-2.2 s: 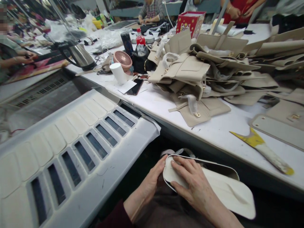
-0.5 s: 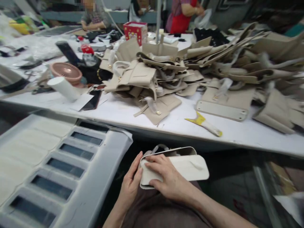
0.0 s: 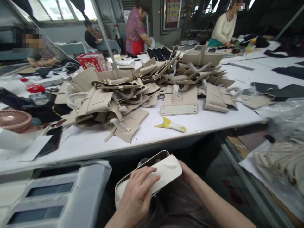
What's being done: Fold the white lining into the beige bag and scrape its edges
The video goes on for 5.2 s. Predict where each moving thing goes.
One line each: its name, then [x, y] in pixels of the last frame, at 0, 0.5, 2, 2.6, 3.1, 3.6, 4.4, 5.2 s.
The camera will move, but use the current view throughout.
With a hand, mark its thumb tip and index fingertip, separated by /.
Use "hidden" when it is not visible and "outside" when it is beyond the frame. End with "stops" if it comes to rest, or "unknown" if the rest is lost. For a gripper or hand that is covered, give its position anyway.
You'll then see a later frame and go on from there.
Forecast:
beige bag with white lining: [150, 177] [148, 175] [153, 180] [154, 180] [152, 182] [152, 183] [147, 182] [151, 177]
left hand: [146, 185]/[159, 178] [175, 174]/[179, 166] [173, 159]/[176, 158] [172, 161]/[177, 159] [173, 158]/[177, 158] [172, 158]/[177, 158] [159, 161]/[166, 153] [155, 163]/[160, 159]
right hand: [172, 153]/[168, 161] [166, 154]/[162, 162] [179, 159]/[172, 165] [178, 162]/[186, 174] [177, 163]/[178, 170] [175, 161]/[182, 173] [169, 160]/[171, 166] unknown

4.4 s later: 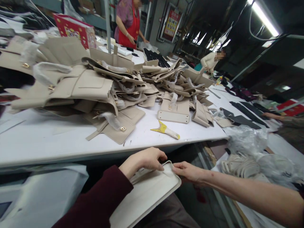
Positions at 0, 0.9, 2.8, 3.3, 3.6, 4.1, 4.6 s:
beige bag with white lining: [145, 193] [153, 188] [152, 192] [150, 199] [151, 203] [153, 194] [151, 195]
left hand: [162, 169]/[167, 159] [157, 170]/[160, 166] [110, 187]/[109, 185] unknown

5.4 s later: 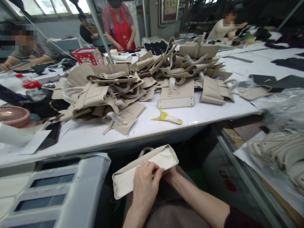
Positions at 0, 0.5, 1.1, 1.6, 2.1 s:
left hand: [161, 169]/[160, 175] [162, 166]/[159, 172] [162, 167]/[159, 173] [159, 171]/[158, 175] [140, 182]/[140, 186]

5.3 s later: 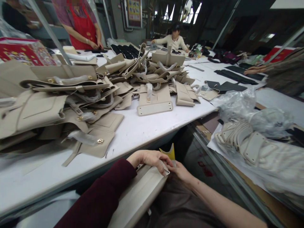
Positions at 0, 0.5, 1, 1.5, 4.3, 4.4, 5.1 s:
beige bag with white lining: [140, 198] [142, 194] [141, 192] [140, 191] [146, 195] [147, 195] [146, 192]
yellow scraper with taped handle: hidden [188, 183] [182, 182] [178, 188] hidden [168, 160] [166, 150]
left hand: [165, 178]/[173, 170] [168, 175]/[173, 166] [167, 172]/[172, 163] [167, 173]/[172, 158] [159, 161]/[156, 172] [159, 161]/[154, 172] [157, 163]/[146, 148]

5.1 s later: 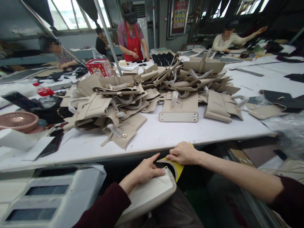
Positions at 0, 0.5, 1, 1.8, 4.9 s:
beige bag with white lining: [147, 194] [149, 193] [150, 193] [151, 194] [139, 192]
yellow scraper with taped handle: [178, 163] [174, 166] [174, 165] [176, 170] [108, 182]
left hand: [164, 172]/[159, 154] [165, 172]/[167, 167] [165, 171]/[166, 169] [165, 170]/[162, 176] [105, 195]/[111, 198]
right hand: [168, 157]/[177, 159] [161, 160]/[170, 159] [161, 161]/[169, 160] [163, 162]/[172, 163] [87, 206]/[104, 190]

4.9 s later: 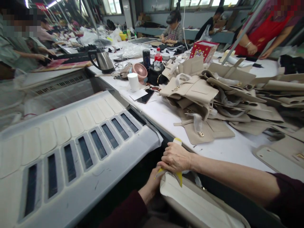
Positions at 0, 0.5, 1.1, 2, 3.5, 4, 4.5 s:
beige bag with white lining: [199, 204] [199, 205] [204, 211] [191, 200] [205, 208] [211, 212] [214, 216]
yellow scraper with taped handle: [177, 163] [178, 165] [184, 178] outside [160, 209] [166, 214] [173, 219]
left hand: [166, 168]/[165, 173] [168, 177]/[163, 183] [168, 174]/[171, 182] [158, 171]/[167, 176] [178, 165]/[181, 176] [182, 167]/[180, 177] [193, 172]/[184, 172]
right hand: [158, 165]/[168, 164] [160, 165]/[169, 165] [166, 168]/[174, 173] outside/[210, 214] [159, 192]/[148, 194] unknown

